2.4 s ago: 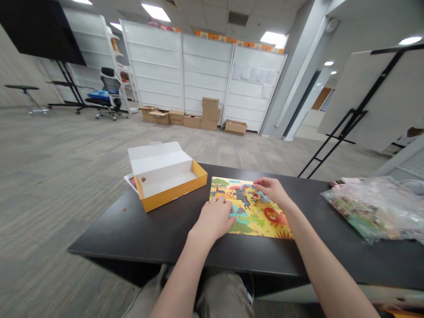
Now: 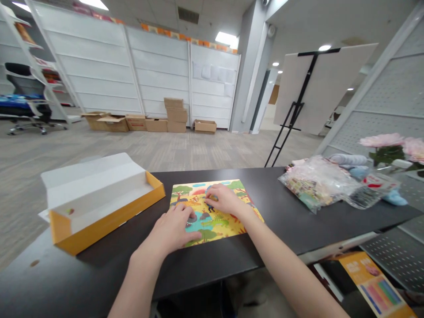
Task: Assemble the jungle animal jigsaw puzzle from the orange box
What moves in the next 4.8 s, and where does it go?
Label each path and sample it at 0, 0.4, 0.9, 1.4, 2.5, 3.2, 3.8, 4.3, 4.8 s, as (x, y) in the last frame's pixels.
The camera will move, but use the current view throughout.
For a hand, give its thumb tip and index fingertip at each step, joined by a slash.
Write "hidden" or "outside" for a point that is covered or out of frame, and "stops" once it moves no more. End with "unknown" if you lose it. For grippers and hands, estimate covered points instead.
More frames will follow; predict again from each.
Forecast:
clear plastic puzzle bag: (311, 184) (311, 184) (315, 184) (269, 177) (189, 186) (203, 207) (218, 207) (217, 212) (215, 214)
left hand: (197, 234)/(193, 222) (202, 233)/(196, 220) (207, 233)/(200, 220) (203, 228)/(199, 221) (184, 203)/(175, 185) (184, 202)/(186, 193) (201, 198)/(201, 188) (199, 203)/(197, 194) (196, 202)/(196, 196)
right hand: (208, 198)/(208, 199) (315, 180)/(321, 179) (320, 182)/(327, 190) (274, 168)/(275, 173) (212, 170)/(206, 163) (215, 195)/(212, 189) (204, 204)/(206, 183) (200, 212)/(194, 190) (197, 208)/(194, 190)

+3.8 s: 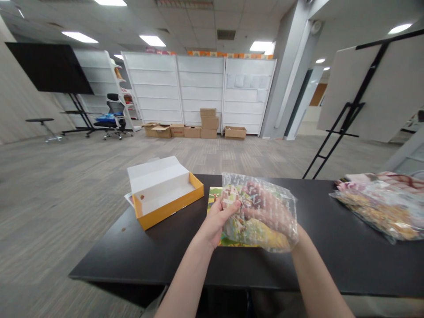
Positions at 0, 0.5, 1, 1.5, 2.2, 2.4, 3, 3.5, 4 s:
clear plastic puzzle bag: (257, 213) (256, 218) (254, 219) (245, 217) (237, 201) (240, 199) (243, 214) (250, 222) (253, 222)
left hand: (242, 202)/(239, 192) (239, 207)/(235, 198) (237, 205)/(234, 199) (232, 205)/(229, 198) (205, 193)/(211, 188) (210, 194)/(216, 189) (227, 203)/(221, 193) (231, 203)/(227, 194) (230, 201)/(230, 196)
right hand: (242, 208)/(243, 188) (240, 215)/(233, 193) (238, 210)/(234, 193) (238, 203)/(238, 191) (271, 205)/(272, 201) (270, 208)/(272, 208) (257, 209)/(252, 204) (232, 211)/(229, 200) unknown

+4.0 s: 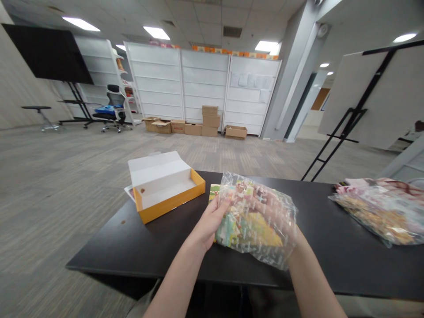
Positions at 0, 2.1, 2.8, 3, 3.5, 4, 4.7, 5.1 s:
clear plastic puzzle bag: (256, 219) (246, 215) (193, 169) (195, 164) (203, 164) (217, 168) (373, 183) (379, 199)
stack of jigsaw pieces with mint green top: hidden hidden (241, 204) (214, 223) (218, 223) stops
left hand: (233, 198)/(233, 193) (218, 189)/(222, 192) (159, 179)/(173, 174) (171, 183)/(181, 175) (179, 182)/(188, 176) (189, 181)/(200, 178) (241, 188)/(238, 184) (219, 191)/(221, 187)

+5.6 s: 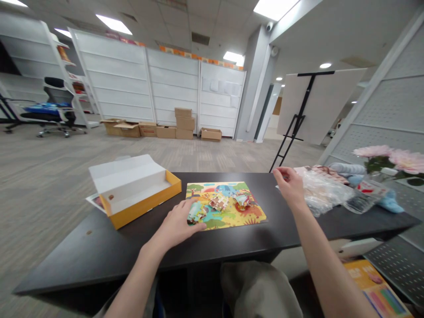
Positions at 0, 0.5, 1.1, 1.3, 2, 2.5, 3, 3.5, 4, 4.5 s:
stack of jigsaw pieces with mint green top: (195, 213) (199, 208) (194, 207) (186, 207) (173, 208) (169, 206) stops
stack of jigsaw pieces with brown top: (219, 202) (219, 202) (219, 202) (219, 202) (219, 202) (219, 200) (219, 202) (214, 201) (204, 202) (189, 201)
stack of red and multicolored jigsaw pieces: (242, 201) (241, 201) (241, 201) (241, 201) (243, 199) (243, 200) (242, 202) (241, 203) (236, 208) (234, 211)
left hand: (204, 223)/(198, 200) (201, 216)/(203, 205) (194, 212)/(194, 203) (186, 213)/(186, 204) (176, 212)/(178, 202) (226, 206)/(220, 190) (221, 207)/(223, 197) (217, 206)/(215, 198) (208, 204)/(208, 200) (194, 204)/(194, 203)
right hand: (275, 170)/(274, 171) (240, 190)/(241, 190) (237, 197)/(238, 194) (237, 198)/(239, 194) (237, 196)/(240, 192) (237, 196)/(241, 192) (237, 198)/(240, 191) (235, 198)/(238, 192) (228, 207)/(227, 199) (229, 214)/(227, 205)

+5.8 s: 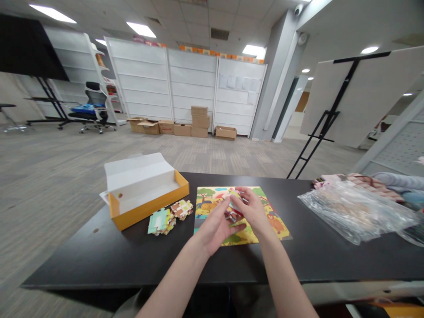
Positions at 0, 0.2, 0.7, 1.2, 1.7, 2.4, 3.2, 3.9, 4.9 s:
stack of red and multicolored jigsaw pieces: (233, 208) (228, 207) (224, 206) (222, 208) (218, 209) (222, 212) (220, 212) (209, 206) (211, 207)
mint jigsaw piece with red edge: hidden hidden (230, 203) (233, 204) (262, 201) hidden hidden hidden (282, 215)
red and white striped jigsaw piece: hidden hidden hidden hidden (231, 206) (238, 212) (235, 213) (230, 216) (233, 217)
left hand: (232, 196)/(239, 199) (228, 196)/(232, 195) (229, 202)/(228, 201) (234, 211)/(230, 200) (231, 210)/(227, 197) (240, 214)/(233, 206) (238, 213)/(232, 209) (222, 206)/(217, 199) (219, 204)/(213, 197)
right hand: (230, 195)/(233, 191) (226, 193)/(228, 190) (230, 192)/(231, 195) (232, 194)/(236, 200) (258, 192)/(259, 195) (236, 207)/(236, 208) (232, 207)/(233, 207) (235, 216)/(237, 210) (232, 219)/(227, 216)

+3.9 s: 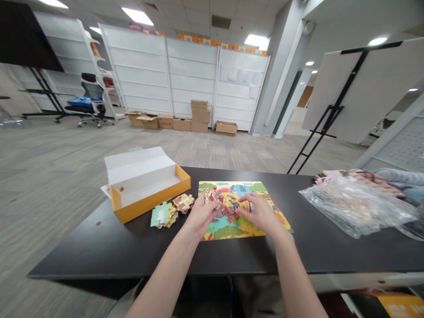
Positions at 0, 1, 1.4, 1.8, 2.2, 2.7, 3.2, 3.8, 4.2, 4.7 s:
stack of red and multicolored jigsaw pieces: (211, 201) (212, 201) (215, 199) (221, 205) (221, 201) (216, 202) (210, 199) (212, 199) (220, 204) (213, 203)
red and white striped jigsaw piece: (232, 210) (235, 211) (256, 209) (276, 213) stops
red barn window jigsaw piece: hidden hidden hidden hidden (224, 197) (236, 195) (230, 210) (243, 209) (253, 211) (266, 213)
left hand: (224, 201)/(219, 193) (221, 198)/(215, 192) (224, 202)/(220, 195) (236, 207)/(229, 200) (230, 204)/(224, 198) (232, 202)/(224, 197) (218, 197)/(214, 192) (220, 199)/(216, 192) (232, 205)/(227, 198) (217, 198)/(213, 196)
right hand: (237, 210)/(238, 204) (233, 213)/(228, 210) (253, 211)/(249, 210) (232, 203)/(231, 203) (247, 207)/(250, 206) (239, 195)/(240, 195) (224, 211)/(223, 206) (239, 212)/(236, 212) (235, 200)/(233, 199) (231, 206)/(230, 207)

